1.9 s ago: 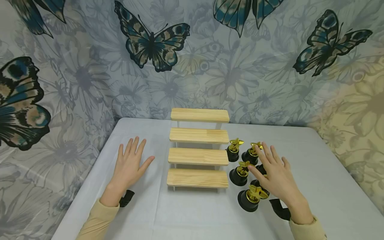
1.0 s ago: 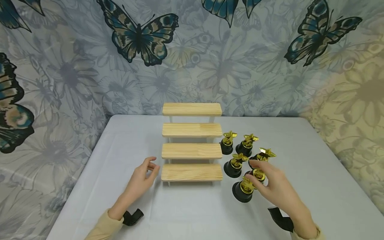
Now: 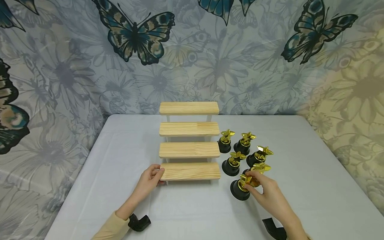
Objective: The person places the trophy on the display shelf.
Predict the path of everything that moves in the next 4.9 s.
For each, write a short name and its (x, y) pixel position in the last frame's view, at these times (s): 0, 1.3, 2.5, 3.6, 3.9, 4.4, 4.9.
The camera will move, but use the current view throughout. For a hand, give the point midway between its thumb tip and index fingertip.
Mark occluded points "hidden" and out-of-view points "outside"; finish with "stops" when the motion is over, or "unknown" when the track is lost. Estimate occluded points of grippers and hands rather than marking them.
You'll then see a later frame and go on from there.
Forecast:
gold star trophy with black base: (243, 187) (234, 157) (187, 108) (168, 100) stops
right hand: (250, 182) (242, 152) (190, 97) (168, 86) stops

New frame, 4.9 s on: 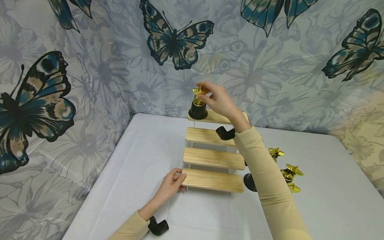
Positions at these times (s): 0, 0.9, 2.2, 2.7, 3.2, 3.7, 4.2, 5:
gold star trophy with black base: (251, 181) (251, 181) (251, 181) (251, 181) (259, 178) (258, 178) (258, 177) (268, 154)
right hand: (201, 90) (219, 86) (267, 148) (268, 166) (267, 171) (268, 172) (268, 170) (279, 147)

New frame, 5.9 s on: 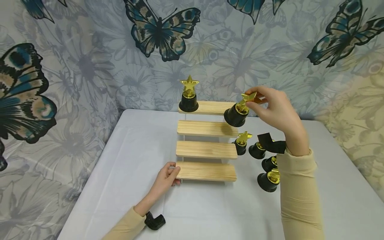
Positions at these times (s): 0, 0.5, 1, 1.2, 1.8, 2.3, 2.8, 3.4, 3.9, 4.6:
gold star trophy with black base: (239, 111) (224, 102) (214, 99) (212, 98) stops
right hand: (252, 99) (233, 90) (220, 88) (218, 86) (216, 84) (215, 81) (232, 76) (249, 95) (262, 119) (281, 150)

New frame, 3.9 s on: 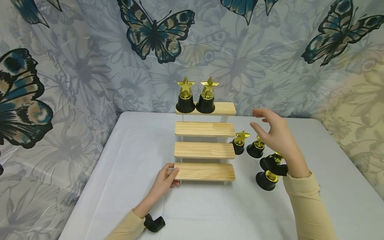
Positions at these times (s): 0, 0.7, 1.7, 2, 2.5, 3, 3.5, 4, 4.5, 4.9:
gold star trophy with black base: (268, 179) (268, 179) (268, 179) (272, 178) (271, 178) (271, 167) (266, 149) (260, 131) (249, 116) (241, 107)
right hand: (258, 119) (277, 148) (281, 171) (281, 172) (281, 172) (281, 160) (277, 143) (270, 122) (259, 105) (253, 95)

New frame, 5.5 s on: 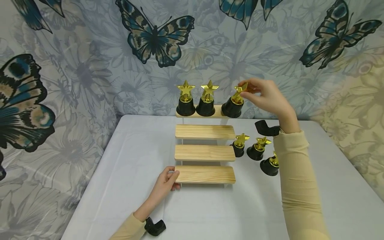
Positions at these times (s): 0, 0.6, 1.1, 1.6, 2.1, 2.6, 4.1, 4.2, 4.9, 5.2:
gold star trophy with black base: (235, 103) (229, 102) stops
right hand: (245, 90) (238, 88) (235, 88) (233, 87) (237, 81) (254, 86) (246, 136) stops

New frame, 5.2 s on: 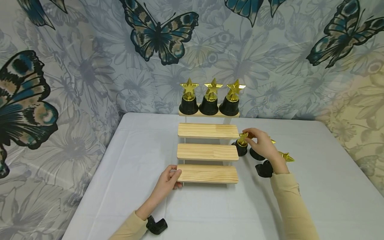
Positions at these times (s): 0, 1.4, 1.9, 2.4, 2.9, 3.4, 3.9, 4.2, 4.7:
gold star trophy with black base: (241, 144) (253, 127) (240, 126) (221, 123) (202, 122) (190, 123) stops
right hand: (249, 135) (266, 117) (252, 115) (232, 110) (210, 109) (196, 110) (191, 110) stops

